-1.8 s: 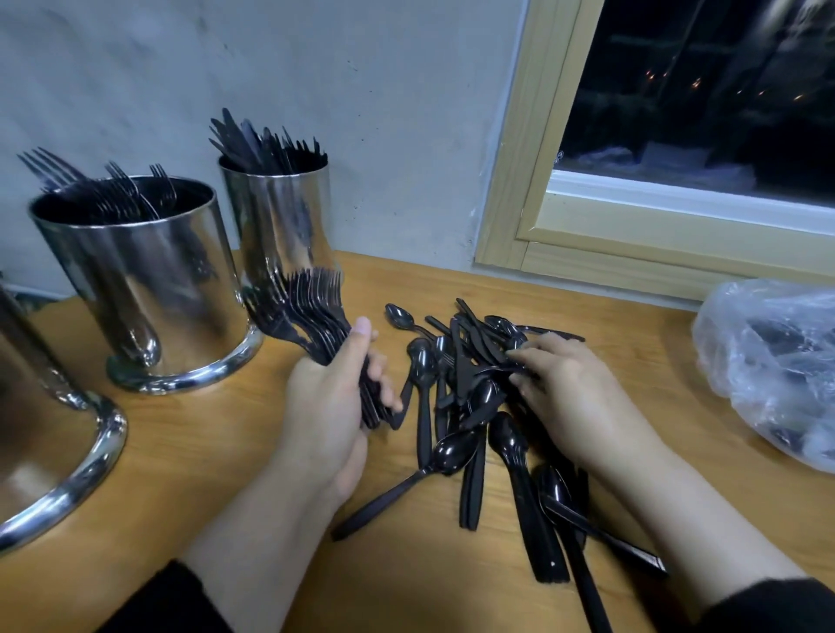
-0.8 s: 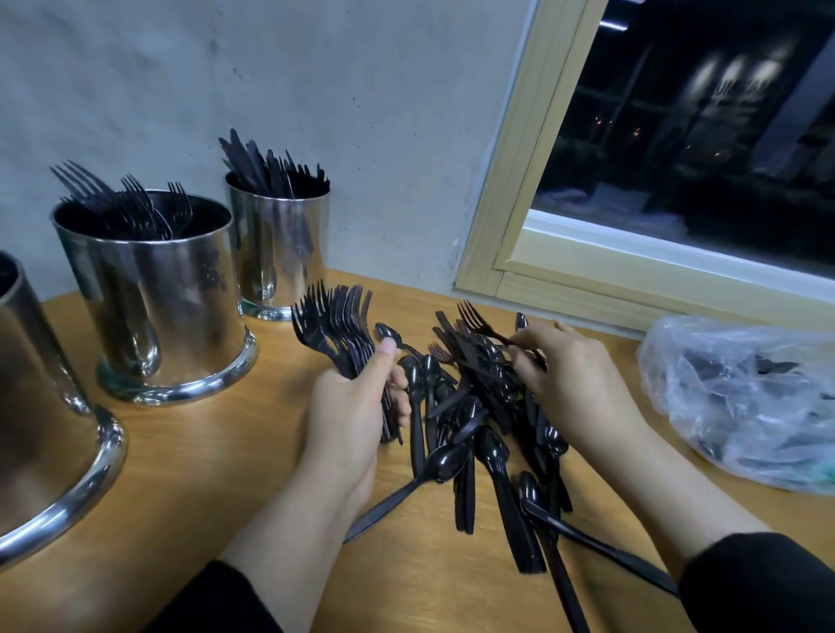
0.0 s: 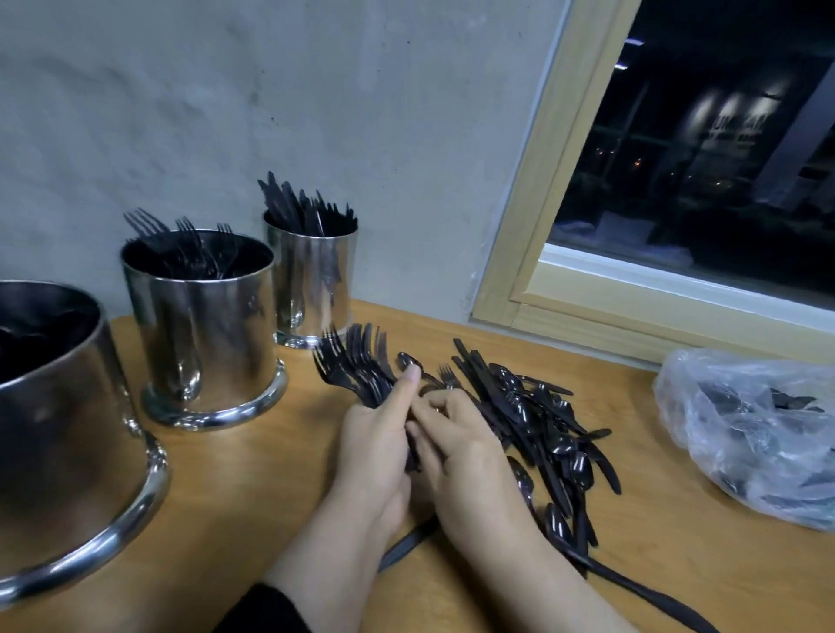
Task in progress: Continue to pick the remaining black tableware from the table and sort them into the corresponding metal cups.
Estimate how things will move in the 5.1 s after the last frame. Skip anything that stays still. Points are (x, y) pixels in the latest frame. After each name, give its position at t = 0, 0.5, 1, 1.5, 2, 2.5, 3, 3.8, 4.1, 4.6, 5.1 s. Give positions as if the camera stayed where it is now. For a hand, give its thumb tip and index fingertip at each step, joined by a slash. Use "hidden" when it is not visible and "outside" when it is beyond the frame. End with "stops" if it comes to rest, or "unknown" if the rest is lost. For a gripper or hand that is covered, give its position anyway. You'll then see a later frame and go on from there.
bunch of black plastic forks: (368, 381) (357, 426) (352, 441) (342, 429) (313, 169) (232, 230) (228, 245) stops
black plastic spoon: (415, 538) (415, 538) (415, 538) (415, 538) (415, 538) (415, 538) (415, 538) (439, 531) (454, 517) (488, 523) (487, 529)
black plastic knife: (629, 585) (629, 585) (629, 585) (629, 585) (629, 585) (629, 585) (629, 585) (599, 571) (588, 555) (622, 531) (609, 543)
left hand: (418, 367)/(437, 398) (400, 445)/(397, 456) (382, 487)/(392, 498) (374, 450)/(354, 473) (219, 334)/(280, 331) (216, 339)/(269, 340) (282, 359)/(311, 372) (423, 540)/(415, 550) (438, 548)/(453, 566) (474, 551)/(494, 566) (486, 552)/(499, 595)
right hand: (411, 424)/(392, 400) (385, 421)/(370, 358) (327, 432)/(303, 367) (295, 380)/(301, 381) (279, 97)/(286, 102) (186, 201)/(212, 203) (381, 310)/(377, 303) (599, 580)/(600, 549) (613, 575)/(605, 559) (645, 559)/(651, 569) (647, 575)/(639, 570)

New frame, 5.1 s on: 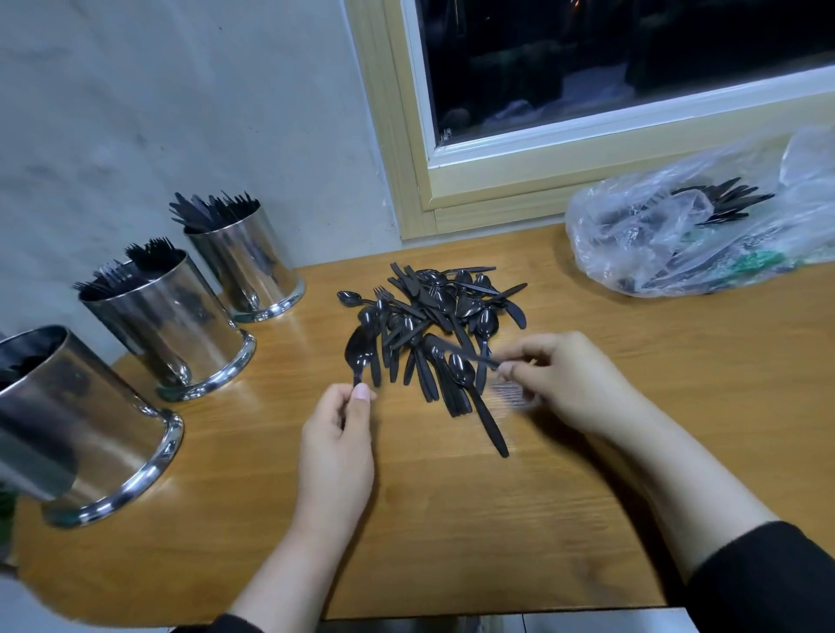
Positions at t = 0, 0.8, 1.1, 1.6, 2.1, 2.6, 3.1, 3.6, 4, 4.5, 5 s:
black plastic spoon: (357, 371) (338, 373) (329, 371) (373, 360) (316, 347) (350, 292) (344, 297) (363, 297) (381, 297) (378, 298) (302, 308)
black plastic knife: (470, 355) (355, 356) (353, 355) (389, 318) (329, 312) (360, 277) (347, 282) (360, 264) (372, 256) (393, 288) (317, 292)
black plastic spoon: (479, 405) (478, 402) (476, 370) (392, 379) (333, 352) (358, 295) (352, 301) hidden hidden hidden hidden
black plastic spoon: (484, 342) (484, 342) (484, 342) (484, 342) (484, 342) (482, 347) (497, 318) (389, 319) (394, 310) (390, 309) (307, 311)
black plastic spoon: hidden (422, 370) (422, 370) (422, 370) (422, 370) (422, 370) (422, 370) hidden hidden hidden (422, 352)
left hand: (359, 385)/(379, 408) (350, 390)/(362, 378) (349, 392)/(350, 363) (380, 372)/(410, 393) (333, 350)/(360, 388) (363, 306)/(388, 319) (357, 311)/(380, 330) (378, 314)/(409, 323) (394, 312)/(420, 320) (398, 314)/(424, 325) (316, 312)/(335, 330)
right hand: (502, 366)/(492, 364) (470, 394)/(499, 402) (479, 373)/(491, 390) (391, 399)/(393, 413) (441, 360)/(453, 372) (464, 344)/(494, 354) (486, 316)/(500, 336) (393, 326)/(382, 335) (397, 321)/(385, 321) (401, 317)/(391, 319) (396, 363)/(424, 359)

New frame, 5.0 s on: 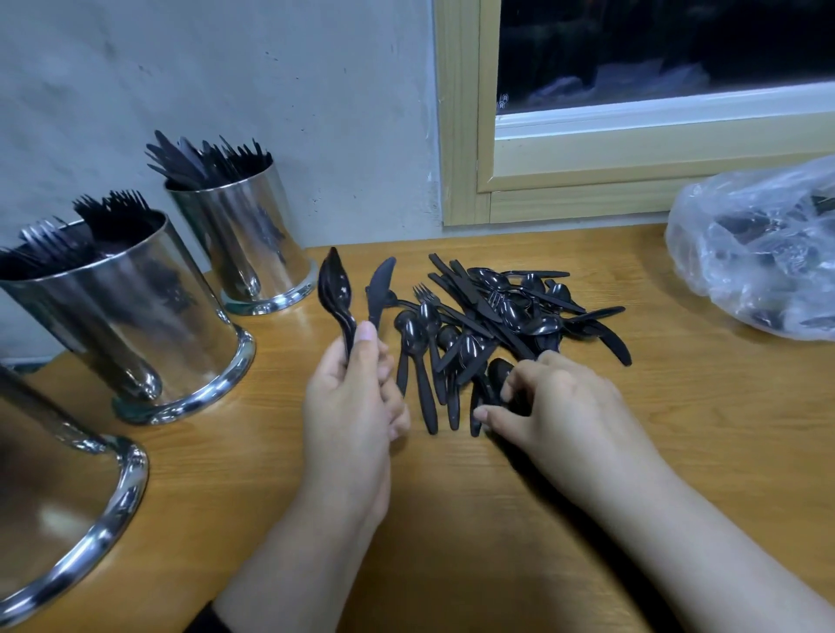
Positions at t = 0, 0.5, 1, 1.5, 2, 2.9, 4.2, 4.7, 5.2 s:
black plastic spoon: (347, 322) (336, 325) (389, 331) (348, 346) (362, 331) (345, 336) (385, 330) (401, 329) (377, 322)
black plastic knife: (377, 303) (375, 302) (427, 306) (410, 316) (427, 306) (405, 300) (428, 290) (430, 285) (414, 280)
black plastic spoon: (501, 392) (495, 367) (444, 338) (386, 359) (381, 332) (365, 333) (402, 326) (417, 330) (397, 328)
black plastic knife: hidden hidden hidden hidden (504, 327) (498, 299) (502, 300) (527, 261) (487, 286)
left hand: (365, 328)/(391, 358) (353, 326)/(386, 352) (400, 333)/(438, 374) (394, 332)/(433, 368) (414, 330)/(408, 379) (387, 321)/(403, 372) (432, 341)/(439, 375) (442, 351)/(451, 336) (417, 336)/(416, 356)
right hand: (468, 407)/(507, 403) (498, 377)/(514, 393) (470, 361)/(460, 328) (421, 416)/(391, 360) (506, 340)/(512, 329) (535, 301)/(537, 319) (551, 294)/(546, 303) (570, 291)/(569, 295) (510, 329)/(501, 347)

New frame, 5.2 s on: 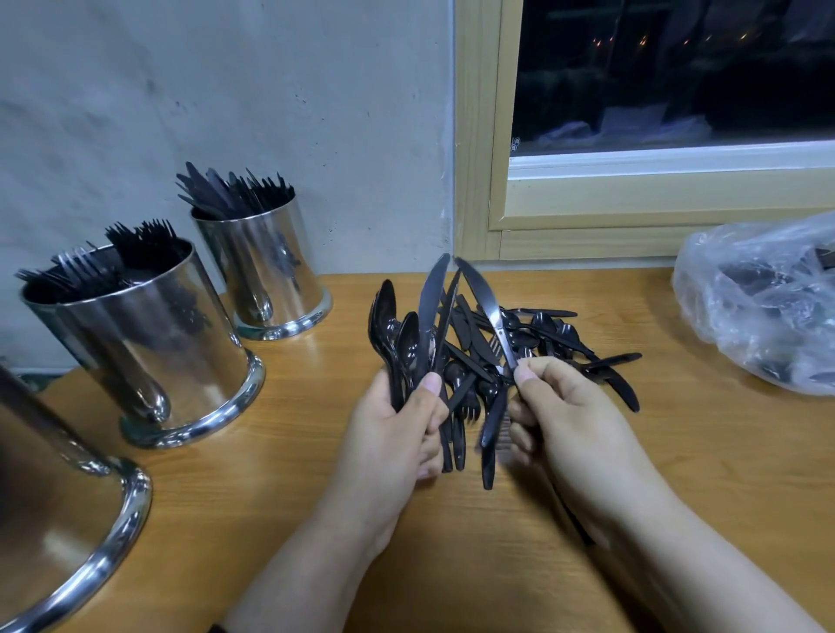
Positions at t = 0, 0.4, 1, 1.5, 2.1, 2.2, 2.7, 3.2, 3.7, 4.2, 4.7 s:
black plastic spoon: (390, 359) (383, 361) (390, 367) (409, 372) (446, 387) (447, 388) (431, 383) (397, 376) (398, 377) (398, 376) (388, 373)
black plastic knife: (428, 320) (419, 321) (426, 327) (449, 330) (513, 357) (519, 361) (491, 353) (442, 342) (448, 343) (446, 343) (428, 341)
black plastic spoon: (408, 365) (401, 369) (407, 372) (426, 376) (465, 394) (464, 395) hidden hidden hidden hidden hidden
black plastic knife: (498, 329) (478, 347) (471, 346) (465, 366) (512, 392) (518, 393) (500, 385) (455, 374) (460, 373) (457, 374) (446, 368)
stack of black plastic spoons: (560, 473) (560, 473) (560, 473) (560, 473) (560, 473) (560, 473) (560, 473) (556, 476) (561, 464) (557, 472) (549, 457)
left hand: (429, 375)/(426, 395) (427, 377)/(443, 379) (432, 380)/(453, 389) (452, 387)/(471, 404) (490, 418)/(513, 435) (489, 415)/(510, 435) (475, 413)/(491, 421) (436, 398)/(450, 400) (438, 397)/(454, 397) (438, 397)/(452, 396) (427, 390)/(440, 381)
right hand: (519, 372)/(511, 390) (502, 379)/(480, 387) (492, 380)/(470, 403) (465, 398)/(461, 423) (512, 359)/(511, 382) (518, 356)/(523, 384) (542, 338)/(544, 395) (527, 460)/(573, 459) (538, 461)/(574, 450) (538, 470)/(562, 447) (540, 460)/(559, 456)

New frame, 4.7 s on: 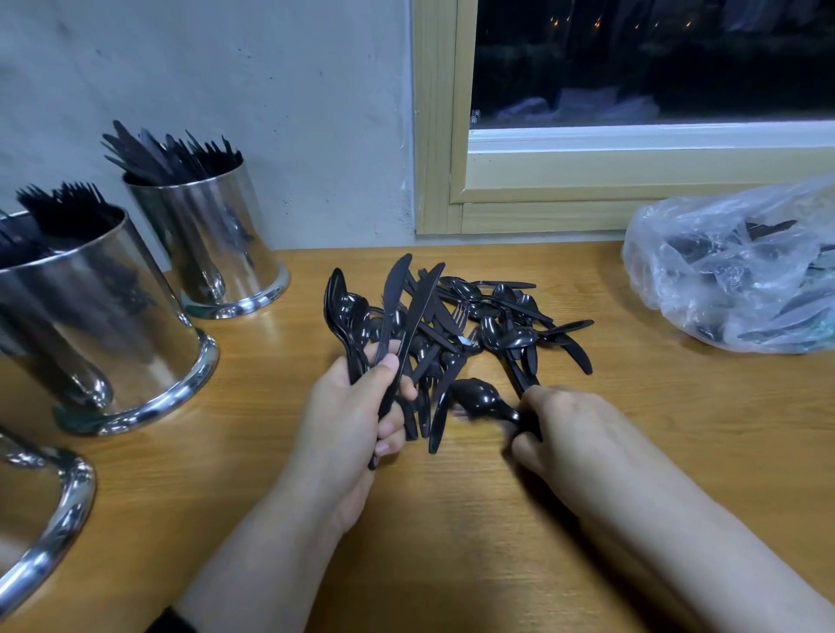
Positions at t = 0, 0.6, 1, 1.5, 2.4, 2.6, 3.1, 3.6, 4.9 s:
black plastic spoon: (350, 345) (337, 340) (345, 342) (399, 348) (413, 358) (439, 381) (393, 353) (347, 344) (342, 353)
black plastic knife: (390, 311) (375, 298) (373, 298) (461, 309) (482, 383) (480, 357) (417, 324) (356, 292) (347, 290)
black plastic knife: (408, 337) (404, 327) (405, 324) (466, 375) (477, 405) hidden hidden hidden hidden
stack of black plastic spoons: (509, 414) (497, 353) (489, 342) (553, 322) (552, 320) (531, 326) (437, 342) (383, 373) (375, 357)
left hand: (390, 360)/(403, 351) (384, 354)/(381, 353) (385, 349)/(394, 358) (431, 372)/(450, 385) (464, 376)/(472, 417) (486, 397)/(503, 435) (429, 350)/(443, 392) (392, 335)/(413, 364) (396, 343)/(393, 387)
right hand: (501, 422)/(519, 417) (500, 358)/(497, 402) (498, 360)/(486, 368) (512, 330)/(516, 377) (504, 337)/(519, 377) (494, 338)/(494, 391) (443, 367)/(427, 322) (431, 375)/(411, 369) (427, 402)/(433, 434)

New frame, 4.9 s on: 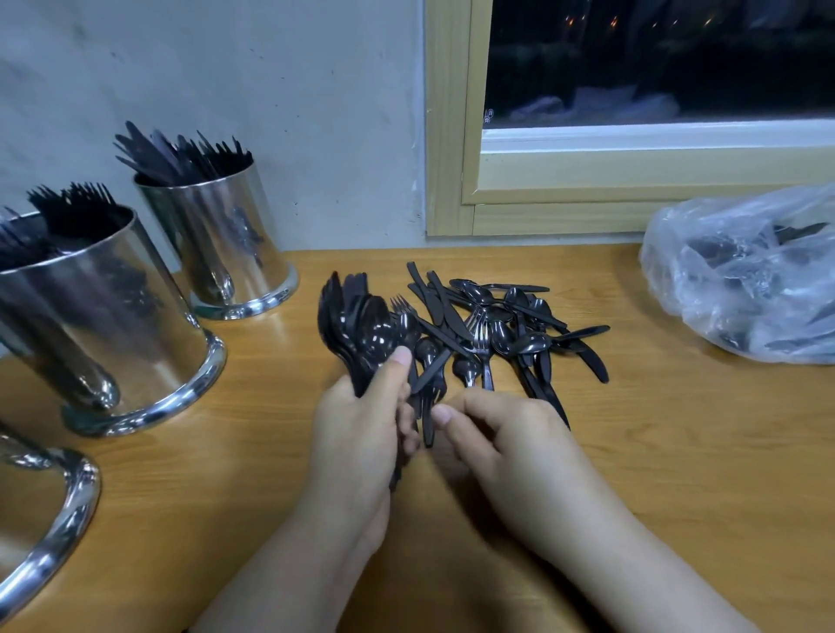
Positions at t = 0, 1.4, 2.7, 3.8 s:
black plastic spoon: (350, 359) (316, 337) hidden hidden
black plastic knife: (355, 294) (352, 285) (320, 284) hidden
stack of black plastic spoons: (382, 365) (351, 345) (331, 356) (434, 417)
black plastic knife: hidden (443, 316) (432, 361) (483, 388)
left hand: (405, 349)/(401, 395) (385, 342)/(370, 387) (354, 360)/(371, 366) (449, 448)/(457, 463)
right hand: (436, 411)/(443, 445) (451, 314)/(453, 301) (471, 336)/(475, 344) (440, 329)/(434, 356)

